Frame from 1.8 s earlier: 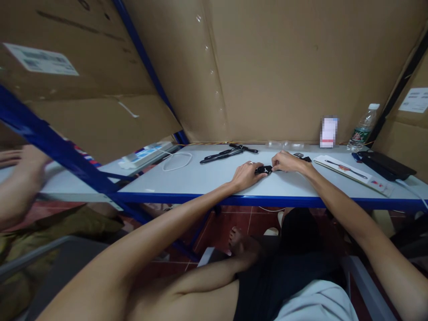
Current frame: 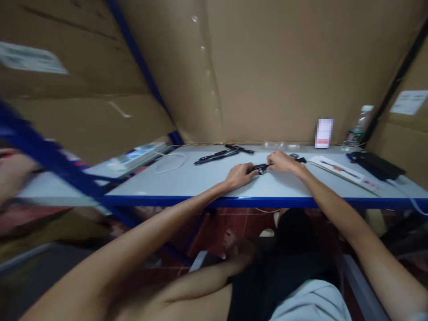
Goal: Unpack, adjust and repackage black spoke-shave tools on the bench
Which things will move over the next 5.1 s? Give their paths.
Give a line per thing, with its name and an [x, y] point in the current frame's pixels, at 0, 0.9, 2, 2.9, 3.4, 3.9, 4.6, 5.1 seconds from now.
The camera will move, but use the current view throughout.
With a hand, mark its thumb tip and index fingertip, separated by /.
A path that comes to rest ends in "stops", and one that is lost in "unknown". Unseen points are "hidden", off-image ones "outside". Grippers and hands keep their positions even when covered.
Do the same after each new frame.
left hand: [256, 171]/[253, 173] [255, 169]/[251, 171] [257, 175]/[247, 170] [257, 173]/[243, 168] [254, 172]/[247, 169] stops

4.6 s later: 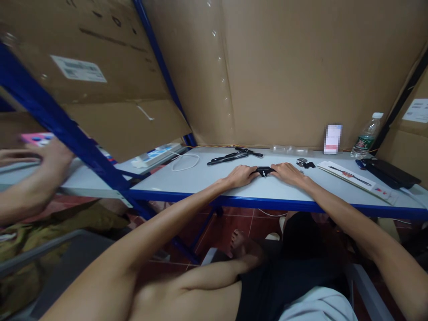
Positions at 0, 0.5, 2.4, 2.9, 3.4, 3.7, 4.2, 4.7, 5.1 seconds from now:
right hand: [271, 173]/[272, 172] [272, 173]/[270, 172] [269, 238]/[251, 222] unknown

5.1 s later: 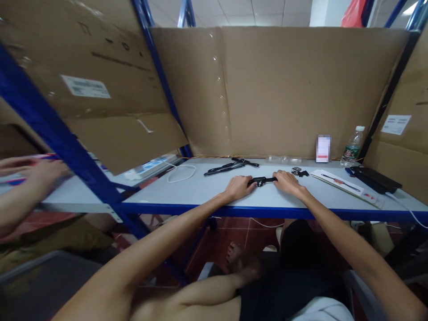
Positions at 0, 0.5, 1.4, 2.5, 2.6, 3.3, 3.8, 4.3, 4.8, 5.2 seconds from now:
black spokeshave: [261, 180] [275, 174] [254, 161] stops
black spokeshave: [226, 169] [226, 169] [229, 167] [267, 179] [268, 179] [270, 181] stops
small steel blade: hidden hidden hidden hidden hidden [296, 169] [294, 164] [276, 175] [272, 184] [271, 184]
left hand: [256, 182]/[251, 183] [250, 176]/[248, 175] [227, 174]/[225, 169] [260, 183]/[261, 178] [261, 183]/[262, 178] [263, 184]/[264, 180] stops
right hand: [277, 180]/[275, 179] [289, 180]/[287, 180] [293, 154]/[289, 154] [297, 174]/[300, 172] [297, 172]/[299, 170] [294, 169]/[300, 169] [294, 166]/[295, 164] [272, 172]/[270, 168] [268, 177]/[267, 178] [273, 185]/[269, 181]

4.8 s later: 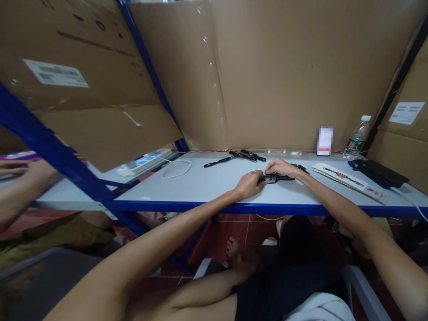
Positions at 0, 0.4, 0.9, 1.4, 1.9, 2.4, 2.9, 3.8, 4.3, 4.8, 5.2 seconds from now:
small black cap plate: hidden hidden hidden hidden [304, 170] [304, 170] [301, 171] [272, 179] stops
left hand: [265, 182]/[263, 179] [264, 182]/[264, 178] [264, 182]/[264, 178] [267, 180]/[263, 180] [267, 180]/[263, 180] [266, 180]/[262, 181] [266, 180]/[262, 181] [261, 175]/[262, 180] [267, 177]/[263, 180] stops
right hand: [266, 173]/[266, 173] [272, 181]/[267, 176] [273, 186]/[272, 179] [274, 184]/[272, 178] [299, 170]/[297, 168] [303, 164]/[305, 163] [294, 170]/[303, 169] [270, 177]/[269, 178] [302, 170]/[302, 169] [297, 176]/[293, 175] [291, 168]/[290, 167]

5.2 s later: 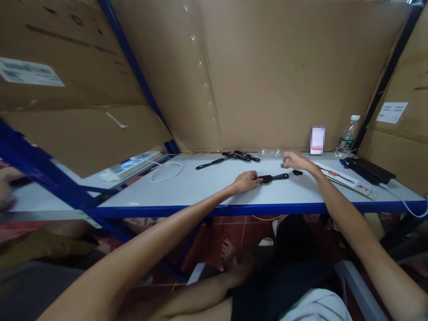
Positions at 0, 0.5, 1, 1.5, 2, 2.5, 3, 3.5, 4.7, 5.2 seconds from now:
right hand: [285, 167]/[284, 167] [266, 177]/[268, 177] [263, 177]/[265, 175] [266, 176]/[265, 177] [268, 179]/[263, 180] [265, 179]/[267, 181] [266, 178]/[268, 180] [266, 179]/[266, 181] [263, 174]/[267, 177] [264, 180]/[266, 179]

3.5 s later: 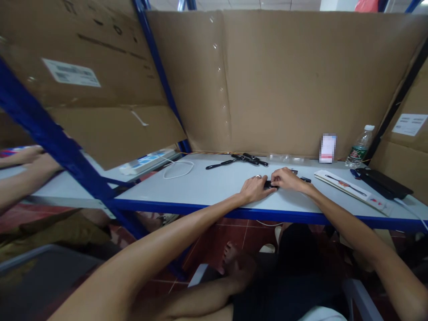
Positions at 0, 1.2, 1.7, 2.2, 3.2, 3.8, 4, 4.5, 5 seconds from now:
right hand: [273, 184]/[273, 186] [271, 179]/[275, 183] [272, 185]/[273, 184] [272, 178]/[271, 178] [274, 183]/[271, 180] [275, 185]/[271, 181] [274, 181]/[269, 181] [282, 189]/[281, 183] [281, 188]/[281, 184]

